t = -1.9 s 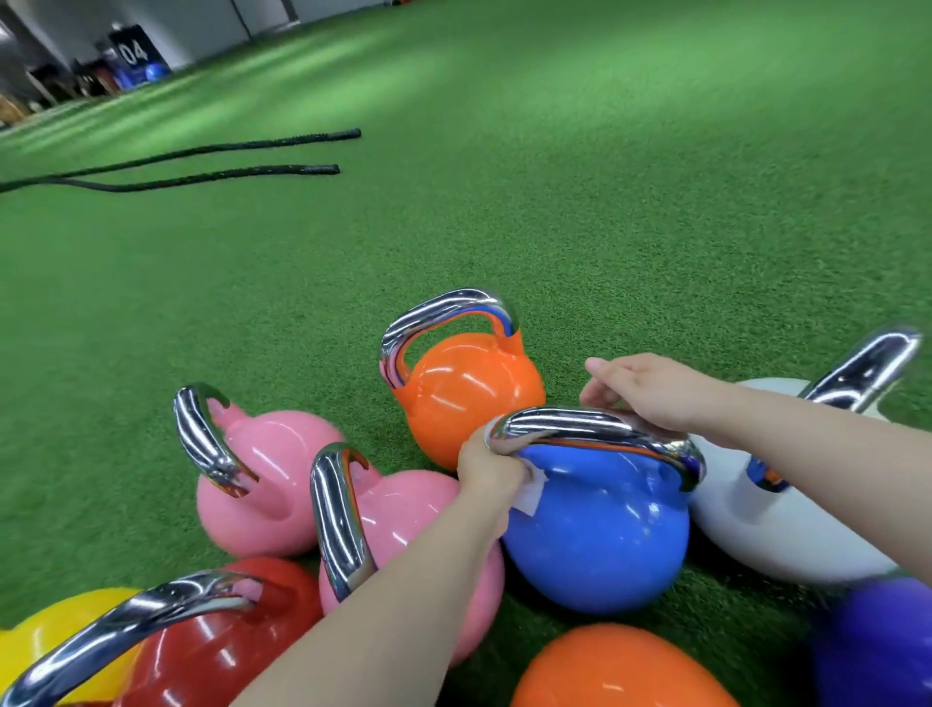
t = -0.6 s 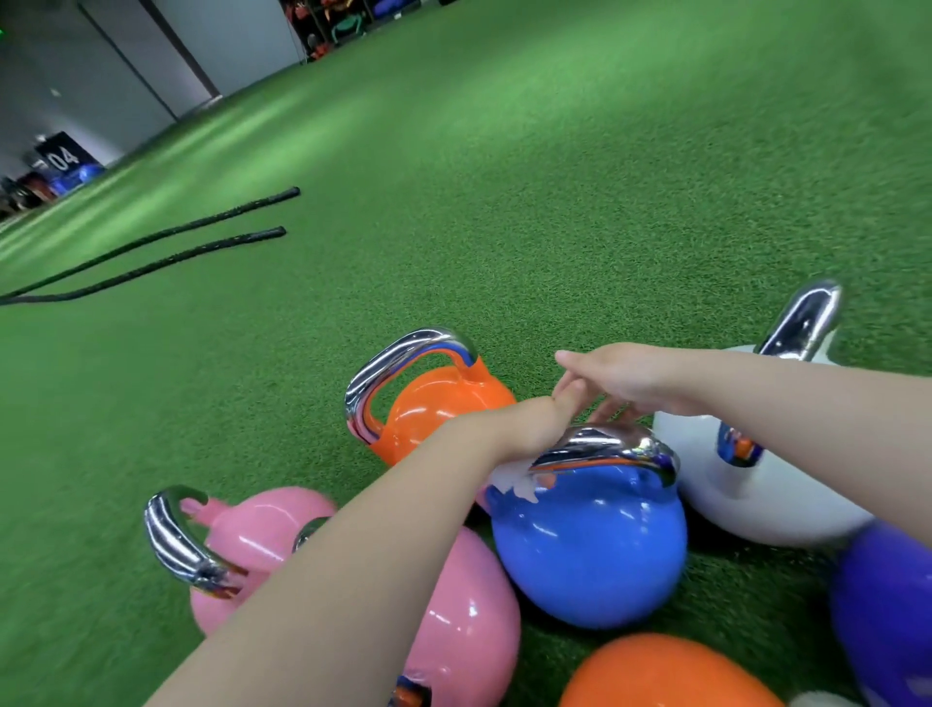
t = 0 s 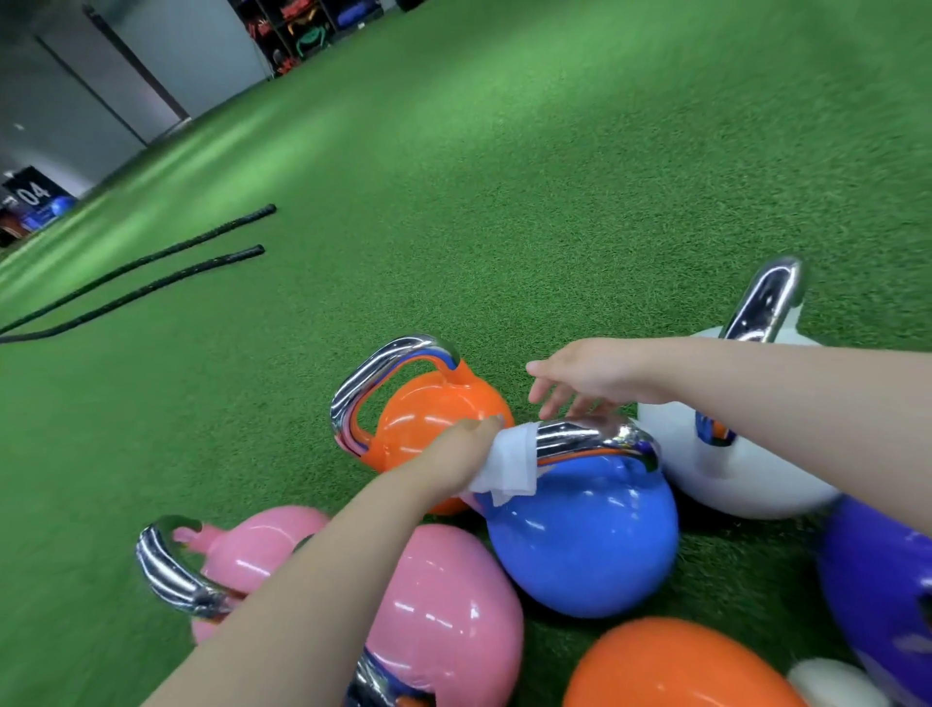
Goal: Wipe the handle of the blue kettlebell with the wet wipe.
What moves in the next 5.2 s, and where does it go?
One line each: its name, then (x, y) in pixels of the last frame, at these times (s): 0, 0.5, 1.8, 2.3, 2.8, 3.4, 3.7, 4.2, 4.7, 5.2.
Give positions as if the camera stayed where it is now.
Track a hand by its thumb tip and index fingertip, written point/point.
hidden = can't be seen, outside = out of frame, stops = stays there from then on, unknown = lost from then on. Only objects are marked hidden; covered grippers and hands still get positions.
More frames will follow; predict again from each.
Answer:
white wet wipe: (508, 462) (574, 450) (571, 460) (555, 468) (604, 444) (632, 458) (638, 455) (646, 485) (646, 488) (635, 486)
left hand: (503, 416)/(506, 441) (563, 401)/(546, 440) (536, 462)/(516, 436) (572, 550)/(568, 493) (551, 550)/(566, 503) (550, 542)/(570, 490) (551, 542)/(571, 491) (554, 542)/(572, 488) (575, 544)/(577, 486) (647, 565)/(652, 491)
right hand: (526, 364)/(530, 406) (539, 389)/(540, 421) (515, 415)/(551, 439) (492, 441)/(536, 448) (573, 385)/(611, 427) (641, 407)/(629, 434) (622, 392)/(614, 436) (661, 446)/(629, 477) (671, 447)/(633, 447) (649, 469)/(632, 467)

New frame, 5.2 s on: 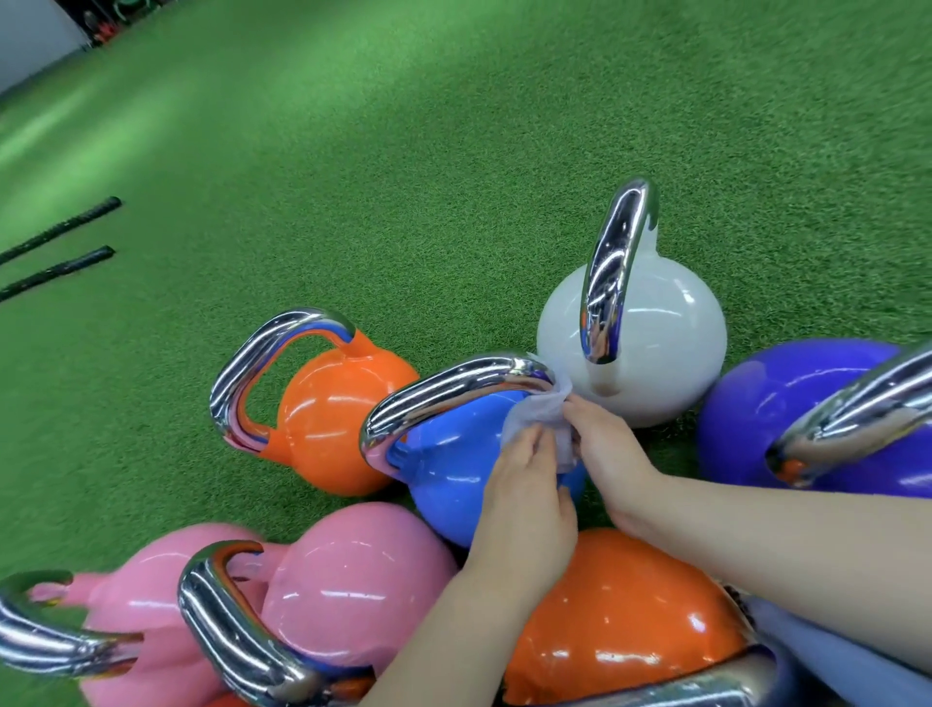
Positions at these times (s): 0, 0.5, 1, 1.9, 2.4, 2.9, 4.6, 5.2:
white wet wipe: (539, 417) (550, 420) (543, 396) (544, 390) (506, 385) (429, 408) hidden (403, 455)
left hand: (557, 486)/(554, 418) (520, 427)/(526, 413) (559, 452)/(547, 371) (499, 301)/(506, 288) (485, 366)/(483, 390) (397, 438)/(415, 424) unknown
right hand: (550, 399)/(535, 401) (558, 399)/(530, 400) (524, 325)/(497, 358) (492, 336)/(508, 346) (492, 334)/(491, 348) (425, 387)/(428, 385) unknown

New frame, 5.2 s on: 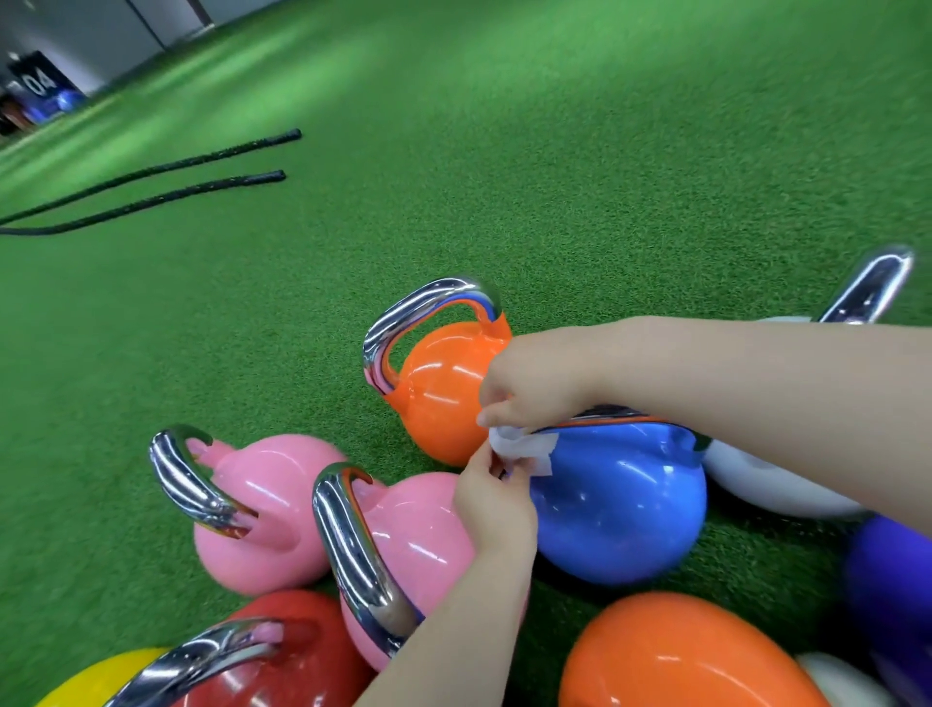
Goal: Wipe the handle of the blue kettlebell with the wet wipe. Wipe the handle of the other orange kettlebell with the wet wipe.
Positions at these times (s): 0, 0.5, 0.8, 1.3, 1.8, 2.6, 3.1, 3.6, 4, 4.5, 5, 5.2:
white wet wipe: (523, 446) (518, 437) (569, 409) (702, 412) (695, 414) (685, 416) (693, 463) (683, 398) (587, 405) (428, 328) (358, 298) (363, 316)
left hand: (521, 452)/(520, 441) (527, 445)/(516, 424) (531, 441)/(539, 386) (681, 416)/(657, 404) (616, 430)/(641, 336) (586, 578)/(614, 518) (583, 569)/(610, 512) (587, 525)/(619, 466) (528, 510)/(563, 496) (337, 335)/(356, 332) (342, 302)/(351, 289) (340, 306)/(337, 296)

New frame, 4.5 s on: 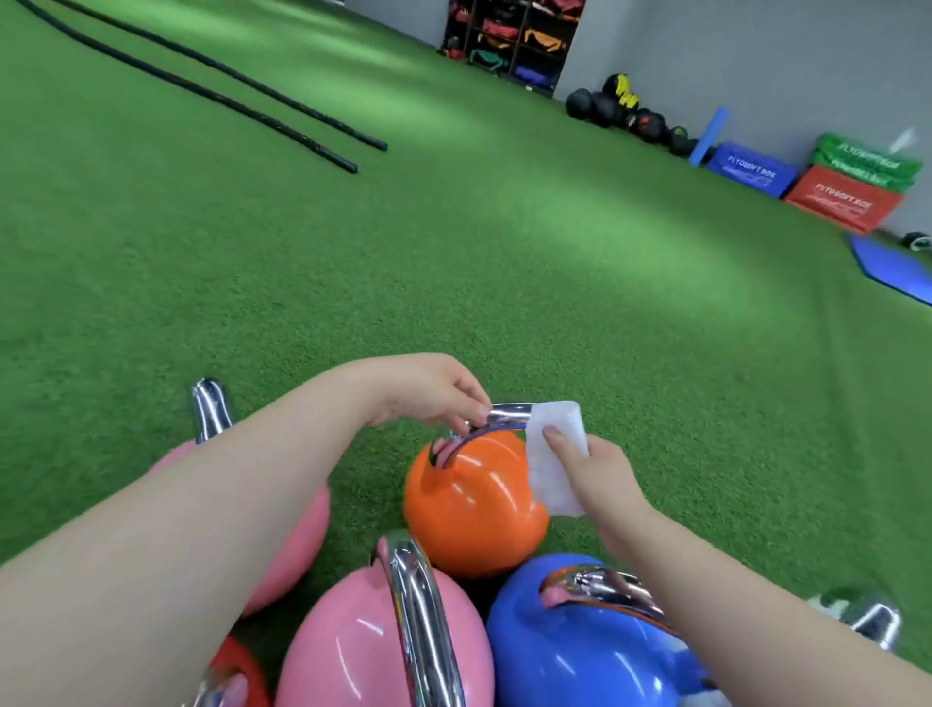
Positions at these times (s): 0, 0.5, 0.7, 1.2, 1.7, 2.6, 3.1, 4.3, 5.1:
white wet wipe: (556, 455) (510, 391) (489, 401) (478, 436) (483, 443) (489, 416) (433, 452) (433, 482) (484, 419)
left hand: (489, 417)/(495, 420) (483, 379)/(484, 367) (473, 379)/(469, 365) (473, 390)/(490, 384) (463, 406)/(487, 403) (473, 421)/(442, 420) (430, 458)/(418, 467) (436, 489)/(423, 489) (494, 400)/(479, 421)
right hand: (544, 430)/(547, 456) (529, 342)/(475, 375) (523, 347)/(456, 383) (486, 435)/(488, 433) (487, 430)/(479, 394) (513, 459)/(502, 461) (433, 443)/(439, 468) (448, 487)/(444, 467) (486, 412)/(469, 435)

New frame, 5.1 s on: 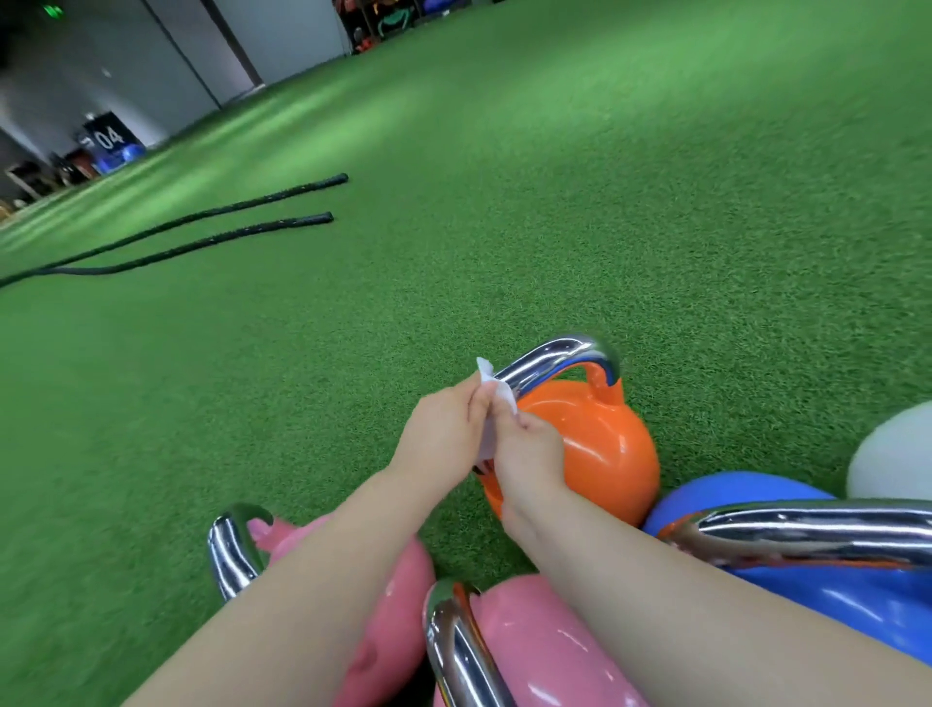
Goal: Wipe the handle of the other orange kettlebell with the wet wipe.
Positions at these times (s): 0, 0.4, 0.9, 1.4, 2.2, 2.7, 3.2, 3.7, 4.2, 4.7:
white wet wipe: (492, 401) (506, 381) (564, 346) (546, 361) (556, 353) (599, 350) (533, 374) (602, 369) (593, 356) (606, 370)
left hand: (488, 376)/(490, 405) (514, 387)/(492, 390) (547, 356)/(537, 327) (520, 384)/(524, 337) (527, 373)/(538, 311) (564, 360)/(567, 318) (517, 323)/(523, 353) (522, 315)/(526, 357) (522, 318)/(527, 362) (527, 319)/(527, 354)
right hand: (493, 390)/(484, 428) (504, 346)/(504, 384) (603, 320)/(608, 364) (624, 335)/(611, 334) (631, 315)/(599, 310) (589, 366)/(582, 328) (535, 370)/(529, 336) (575, 387)/(583, 377) (578, 365)/(589, 375) (571, 375)/(595, 386)

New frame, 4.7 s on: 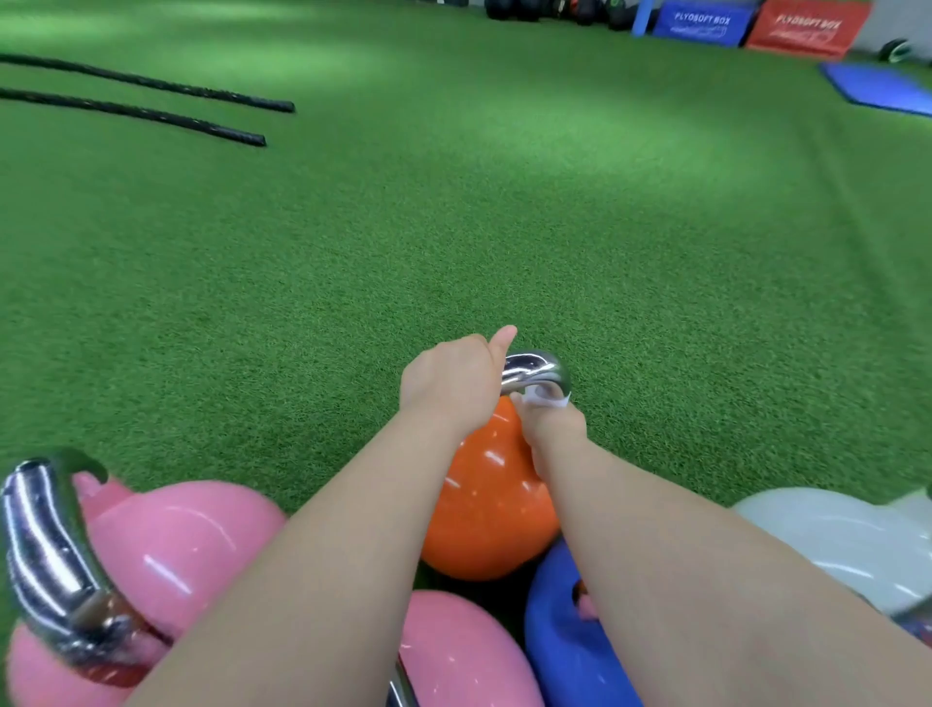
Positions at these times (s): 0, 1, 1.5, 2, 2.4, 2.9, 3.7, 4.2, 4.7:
white wet wipe: (545, 396) (542, 414) (537, 424) (566, 436) (547, 433) (553, 423) (531, 414) (533, 404) (410, 423)
left hand: (504, 323)/(484, 359) (503, 322)/(480, 355) (506, 323)/(482, 361) (505, 322)/(480, 362) (506, 322)/(481, 360) (504, 321)/(482, 362) (505, 321)/(480, 360) (501, 320)/(478, 349) (396, 289)/(411, 300)
right hand: (512, 392)/(527, 409) (531, 387)/(539, 390) (523, 417)/(540, 426) (539, 440)/(544, 433) (512, 411)/(516, 435) (513, 416)/(533, 421) (521, 410)/(555, 412) (529, 380)/(536, 384) (438, 410)/(426, 409)

